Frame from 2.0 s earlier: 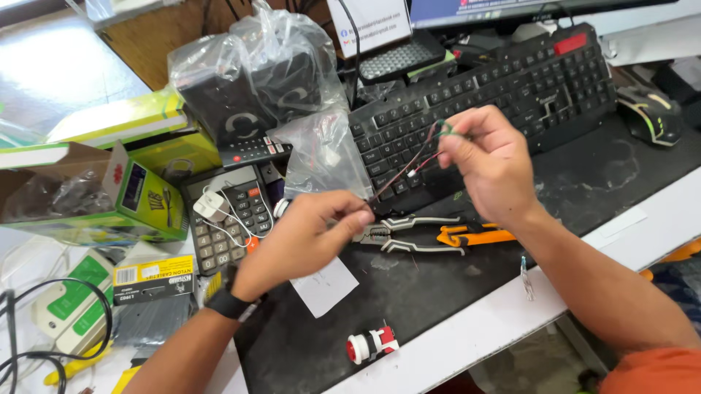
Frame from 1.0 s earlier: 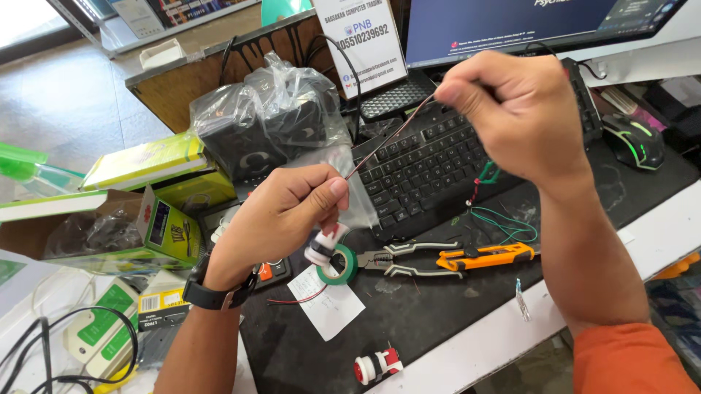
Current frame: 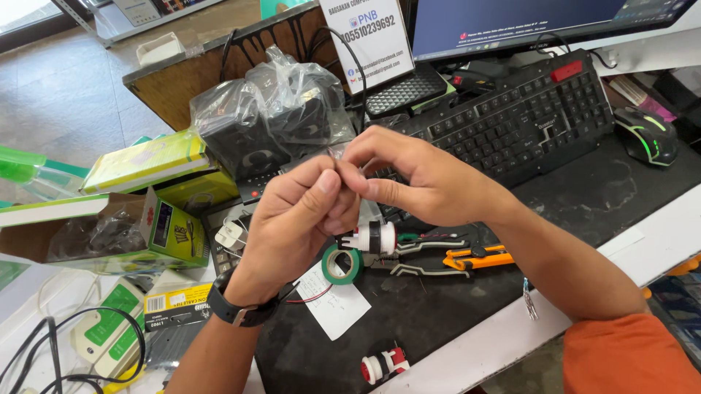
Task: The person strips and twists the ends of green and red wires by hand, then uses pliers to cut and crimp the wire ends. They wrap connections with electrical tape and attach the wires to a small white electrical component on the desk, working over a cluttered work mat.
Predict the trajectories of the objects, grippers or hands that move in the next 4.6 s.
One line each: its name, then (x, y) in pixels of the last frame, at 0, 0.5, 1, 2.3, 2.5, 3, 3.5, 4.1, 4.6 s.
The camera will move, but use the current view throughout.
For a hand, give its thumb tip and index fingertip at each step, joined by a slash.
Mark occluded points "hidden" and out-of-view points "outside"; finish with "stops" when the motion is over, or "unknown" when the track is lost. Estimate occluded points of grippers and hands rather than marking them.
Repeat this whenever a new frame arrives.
white push button with red-black leads and green tape: (372, 238) (365, 242) (360, 240) (337, 160) (341, 169) (362, 193) (387, 203) (345, 157) (392, 222)
left hand: (327, 175)/(356, 190) (295, 167)/(324, 177) (304, 179)/(331, 181) (295, 151)/(301, 132) (309, 162)/(308, 144) (352, 188)/(356, 175) (361, 201)/(364, 182) (319, 169)/(318, 162) (360, 214)/(355, 211)
right hand: (361, 188)/(341, 165) (358, 203)/(330, 166) (355, 203)/(345, 208) (371, 205)/(370, 198) (369, 228)/(367, 215) (370, 196)/(369, 178) (381, 185)/(387, 172) (368, 227)/(368, 213) (389, 180)/(384, 175)

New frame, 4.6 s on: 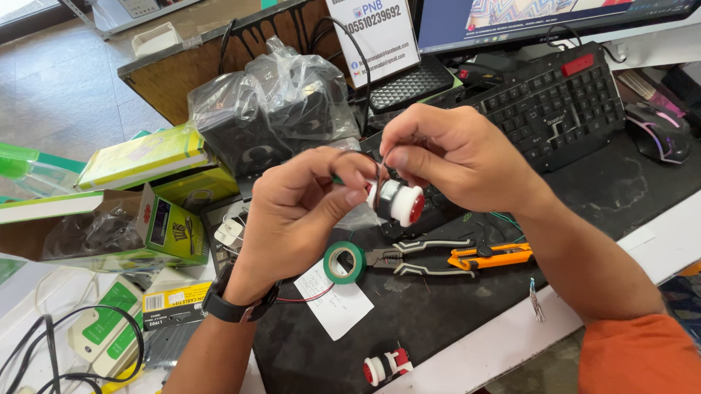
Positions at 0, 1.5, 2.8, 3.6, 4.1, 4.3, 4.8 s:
white push button with red-black leads and green tape: (395, 201) (365, 204) (348, 203) (352, 199) (365, 208) (360, 205) (359, 194)
left hand: (363, 193)/(358, 189) (368, 197)/(364, 149) (362, 199)/(337, 132) (366, 189)/(334, 119) (383, 204)/(369, 136) (380, 201)/(375, 144) (383, 189)/(384, 149)
right hand: (392, 159)/(388, 153) (419, 144)/(398, 155) (380, 164)/(369, 155) (390, 160)/(366, 139) (383, 178)/(368, 170) (385, 176)/(374, 176) (388, 163)/(389, 159)

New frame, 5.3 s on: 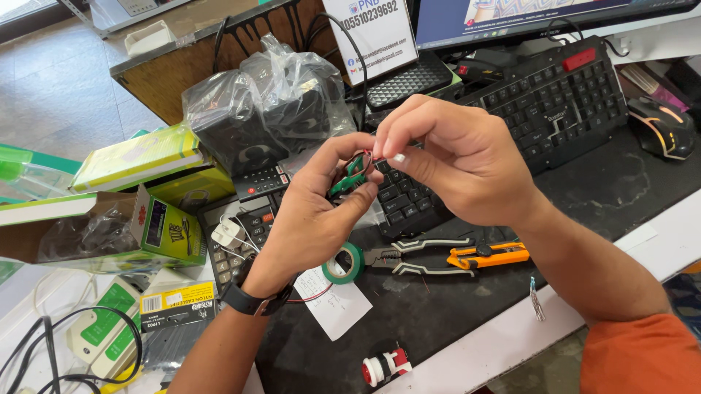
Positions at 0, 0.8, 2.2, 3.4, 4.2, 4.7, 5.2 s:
white push button with red-black leads and green tape: (352, 181) (346, 181) (373, 195) (383, 198) (387, 187) (362, 177) (365, 171)
left hand: (375, 185)/(375, 146) (339, 153)/(350, 142) (371, 169)/(366, 152) (372, 176)/(371, 153) (368, 166)/(365, 150) (342, 152)/(338, 141) (334, 154)/(338, 140)
right hand: (395, 158)/(393, 157) (370, 198)/(369, 196) (379, 163)/(358, 127) (382, 146)/(380, 146) (383, 148)/(374, 148) (368, 179)/(361, 133) (375, 161)/(369, 133)

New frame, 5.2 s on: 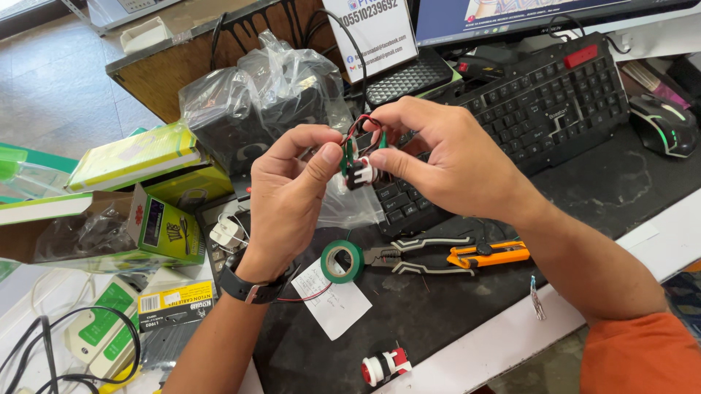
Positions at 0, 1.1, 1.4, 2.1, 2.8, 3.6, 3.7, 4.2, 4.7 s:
white push button with red-black leads and green tape: (364, 169) (369, 146) (365, 149) (371, 152) (302, 221) (329, 199) (328, 196) (296, 233) (295, 232)
left hand: (332, 151)/(337, 137) (358, 159)/(351, 121) (350, 153)/(343, 128) (344, 144)/(353, 132) (212, 290)/(208, 281) (249, 323)/(244, 311) (246, 323)/(241, 313) stops
right hand: (374, 159)/(368, 130) (381, 137)/(381, 91) (374, 168)/(371, 105) (367, 173)/(363, 130) (300, 232)/(289, 199) (320, 211)/(314, 186) (320, 211)/(315, 185) (293, 246)/(280, 222) (302, 312)/(302, 302)

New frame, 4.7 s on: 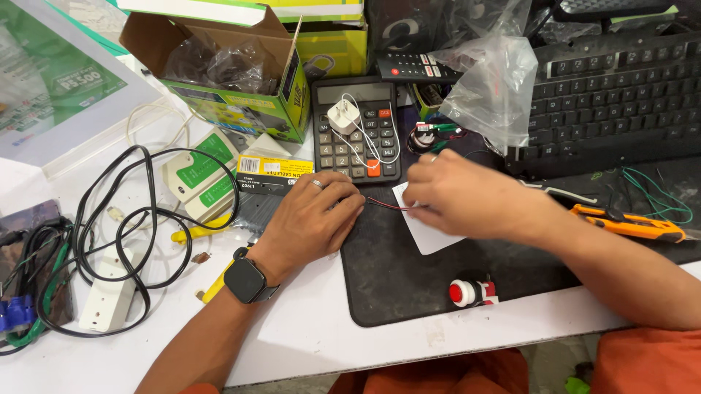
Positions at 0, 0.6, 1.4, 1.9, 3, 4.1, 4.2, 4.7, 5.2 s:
red and white push button without leads: (472, 292) (472, 292) (472, 292) (472, 292) (487, 290) (467, 223) (469, 224) (461, 219) (461, 219)
short red and black wire: (392, 207) hidden hidden (466, 191) hidden hidden hidden hidden (412, 205)
thin green wire: (656, 195) (656, 195) (656, 195) (656, 195) (656, 195) (631, 178) (627, 177) (642, 163) (559, 160)
thin black wire: hidden hidden hidden hidden hidden hidden hidden (657, 139) (537, 134)
left hand: (357, 209)/(360, 201) (361, 215)/(370, 192) (293, 219)/(286, 216) (464, 203)/(467, 186) (510, 324)/(481, 270) (477, 256)/(477, 200) (488, 255)/(483, 199) (457, 207)/(449, 190) (509, 163)/(508, 104)
right hand: (414, 215)/(416, 206) (397, 199)/(394, 185) (347, 193)/(333, 190) (483, 194)/(477, 180) (537, 208)/(535, 197) (629, 197)/(658, 192) (625, 196)/(639, 189) (666, 154)/(659, 144) (581, 147)/(569, 139)

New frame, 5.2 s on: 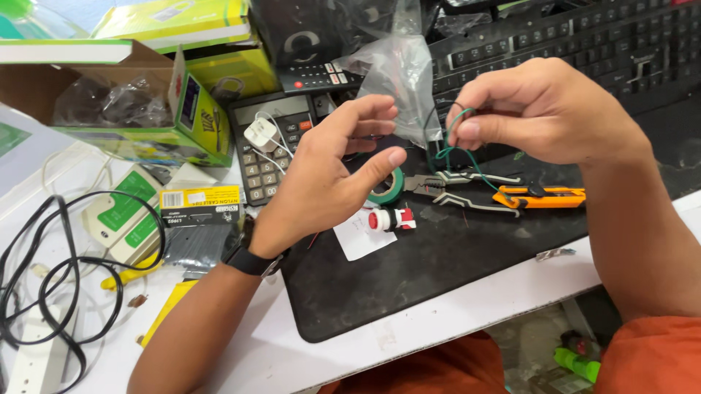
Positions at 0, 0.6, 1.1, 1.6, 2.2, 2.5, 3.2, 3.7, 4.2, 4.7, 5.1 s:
thin green wire: (451, 148) (402, 135) (385, 128) (347, 87) (294, 85) (302, 109) (367, 146) (353, 171) (381, 45) (367, 25) (375, 34)
thin black wire: (428, 126) (376, 88) (360, 76) (405, 43) (498, 71) (534, 82) (423, 137) (378, 143) (515, 61) (498, 95) (535, 30)
left hand: (400, 158)/(390, 102) (384, 138)/(390, 131) (362, 124)/(372, 117) (313, 93)/(324, 88) (249, 58)/(267, 52) (253, 56)/(274, 54) (350, 120)/(367, 128) (361, 128)/(371, 138) (290, 107)/(291, 136) (268, 86)/(280, 112) (276, 94)/(285, 117)
right hand: (468, 132)/(457, 127) (428, 75)/(399, 79) (416, 116)/(403, 86) outside outside outside (410, 78)/(405, 77) (378, 113)/(372, 107) outside outside outside

